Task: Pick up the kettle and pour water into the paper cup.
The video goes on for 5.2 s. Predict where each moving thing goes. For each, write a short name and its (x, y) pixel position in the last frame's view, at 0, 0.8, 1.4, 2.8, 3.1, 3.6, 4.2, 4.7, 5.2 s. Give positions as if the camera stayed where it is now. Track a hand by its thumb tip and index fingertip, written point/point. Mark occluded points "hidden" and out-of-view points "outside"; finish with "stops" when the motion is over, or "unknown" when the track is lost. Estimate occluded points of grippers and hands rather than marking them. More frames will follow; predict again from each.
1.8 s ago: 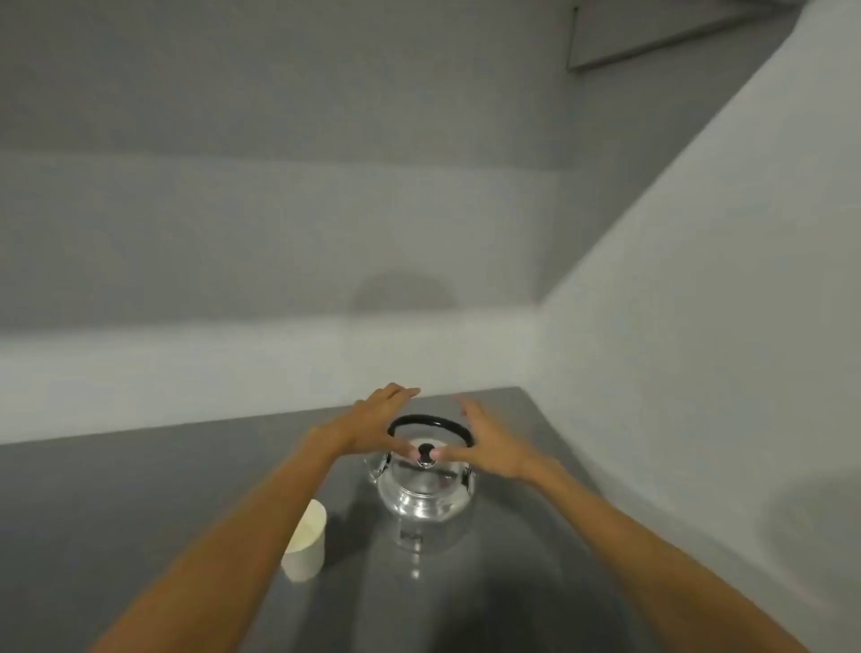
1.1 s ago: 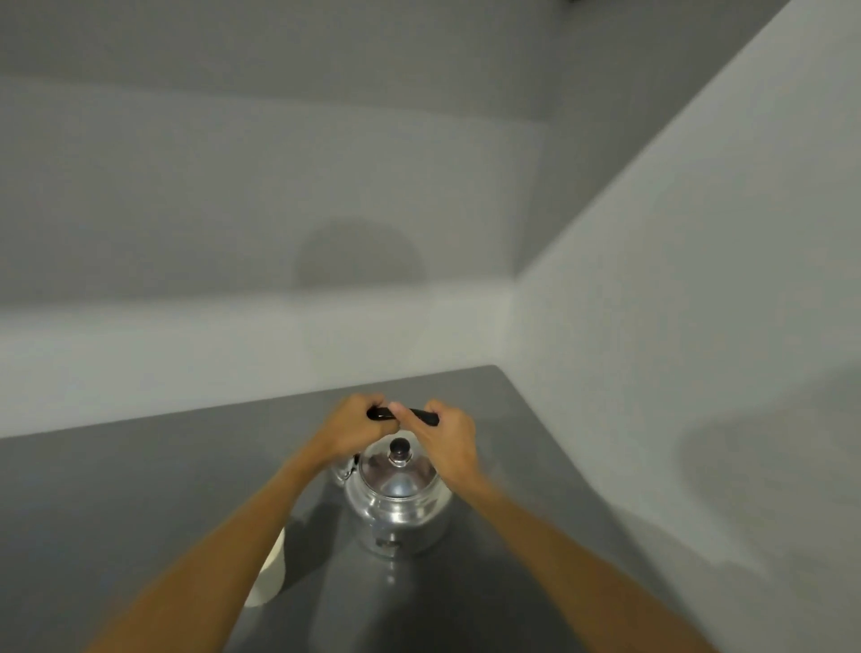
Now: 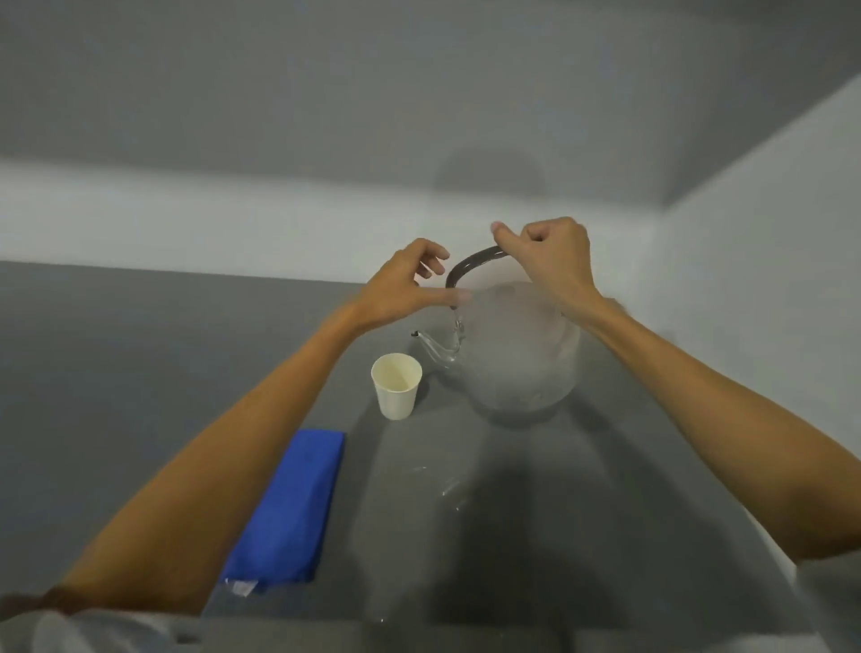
silver kettle with black handle: (517, 347) (524, 370) (535, 357) (540, 345) (541, 341) (544, 337) (548, 332) (552, 323) (551, 348)
left hand: (469, 294)/(450, 262) (412, 423)/(390, 373) (409, 414)/(386, 369) (411, 419)/(390, 375) (411, 419)/(392, 375) (411, 421)/(391, 376) (411, 420)/(392, 377) (412, 420)/(391, 378) (371, 419)/(388, 388)
right hand: (495, 225)/(537, 265) (486, 267)/(524, 296) (497, 249)/(534, 281) (499, 230)/(541, 265) (501, 227)/(541, 260) (501, 220)/(542, 255) (503, 213)/(544, 247) (506, 199)/(548, 234) (523, 227)/(561, 267)

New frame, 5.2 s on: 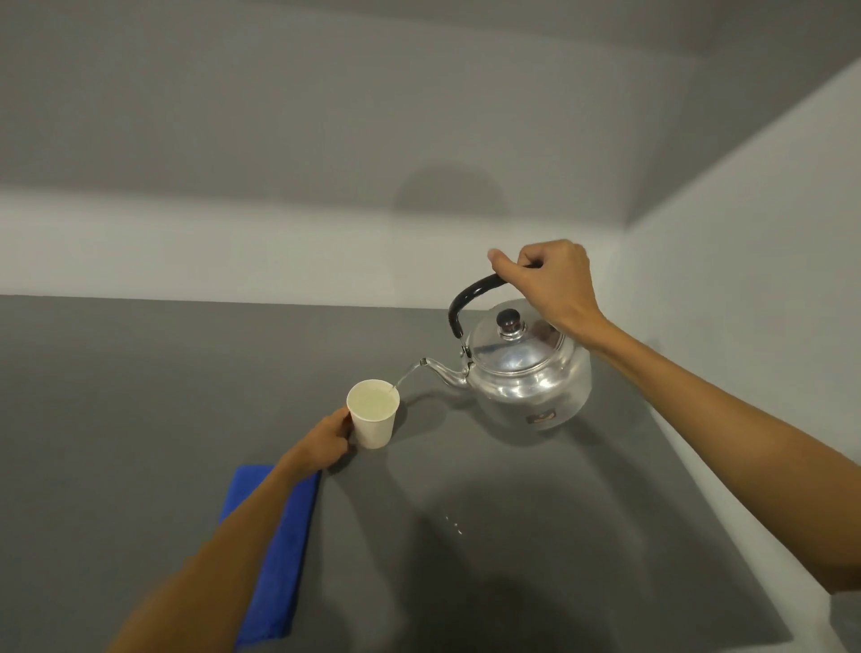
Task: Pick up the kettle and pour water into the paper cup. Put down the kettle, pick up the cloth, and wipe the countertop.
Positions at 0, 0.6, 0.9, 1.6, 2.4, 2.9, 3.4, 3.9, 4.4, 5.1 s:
silver kettle with black handle: (526, 369) (513, 409) (503, 397) (492, 399) stops
folded blue cloth: (280, 555) (280, 555) (280, 555) (280, 555) (280, 555) (272, 532) (278, 532) (318, 554) (303, 550) (370, 551)
left hand: (345, 447)/(363, 413) (503, 310)/(502, 325) (516, 309)/(504, 339) (505, 315)/(487, 344) (432, 297)/(429, 299) (262, 562)/(211, 548) (250, 573)/(232, 593) (243, 570)/(228, 560) (235, 573)/(232, 528) (274, 576)/(255, 525)
right hand: (493, 249)/(532, 288) (535, 307)/(561, 340) (533, 304)/(546, 336) (527, 317)/(528, 352) (500, 270)/(509, 279) (266, 472)/(291, 445) (274, 466)/(292, 459) (287, 504)/(312, 464) (256, 527)/(273, 482) (326, 529)/(339, 483)

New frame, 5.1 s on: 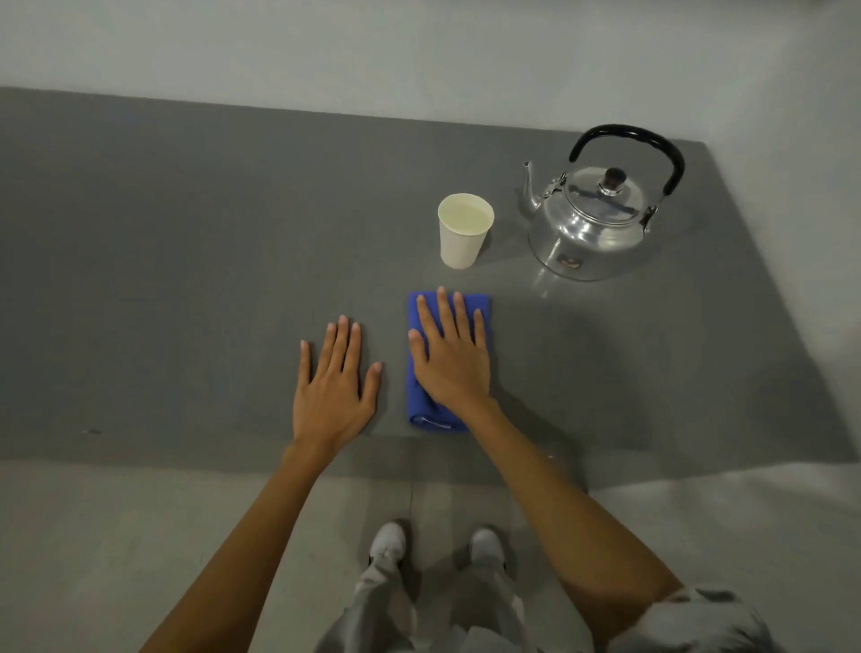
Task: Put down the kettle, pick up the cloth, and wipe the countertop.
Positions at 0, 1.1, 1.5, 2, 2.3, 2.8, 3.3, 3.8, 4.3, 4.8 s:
folded blue cloth: (448, 361) (485, 410) (557, 344) (576, 401) (584, 350) (515, 396) (505, 296) (461, 386) (565, 354) (482, 408)
right hand: (416, 334)/(425, 298) (466, 421)/(462, 374) (529, 322)/(537, 283) (560, 407)/(556, 358) (557, 328)/(567, 289) (496, 394)/(489, 350) (484, 275)/(490, 240) (431, 369)/(437, 323) (537, 323)/(543, 291) (461, 406)/(457, 362)

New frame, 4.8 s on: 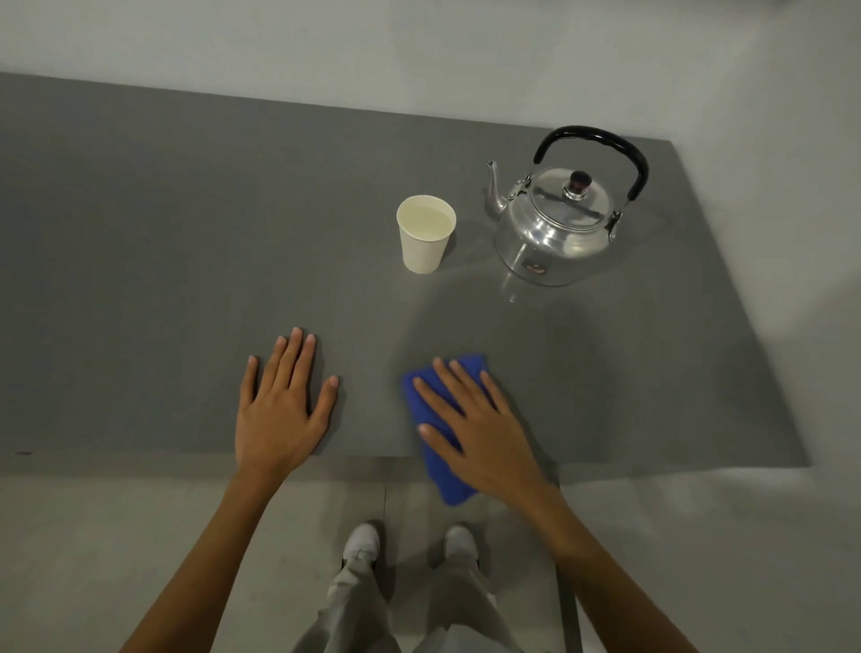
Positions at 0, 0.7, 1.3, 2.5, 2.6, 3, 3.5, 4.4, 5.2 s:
folded blue cloth: (449, 425) (373, 387) (394, 352) (302, 370) (319, 331) (403, 408) (306, 340) (290, 396) (337, 405)
left hand: (330, 378)/(306, 337) (317, 376)/(307, 339) (322, 366)/(306, 335) (342, 338)/(325, 299) (357, 304)/(337, 267) (448, 387)/(437, 344) (343, 310)/(328, 274) (325, 370)/(318, 330) (373, 399)/(358, 347)
right hand: (428, 424)/(424, 376) (339, 365)/(342, 322) (362, 327)/(370, 287) (490, 362)/(498, 326) (491, 361)/(498, 326) (491, 364)/(498, 329) (488, 362)/(495, 327) (490, 363)/(496, 328) (379, 340)/(389, 314)

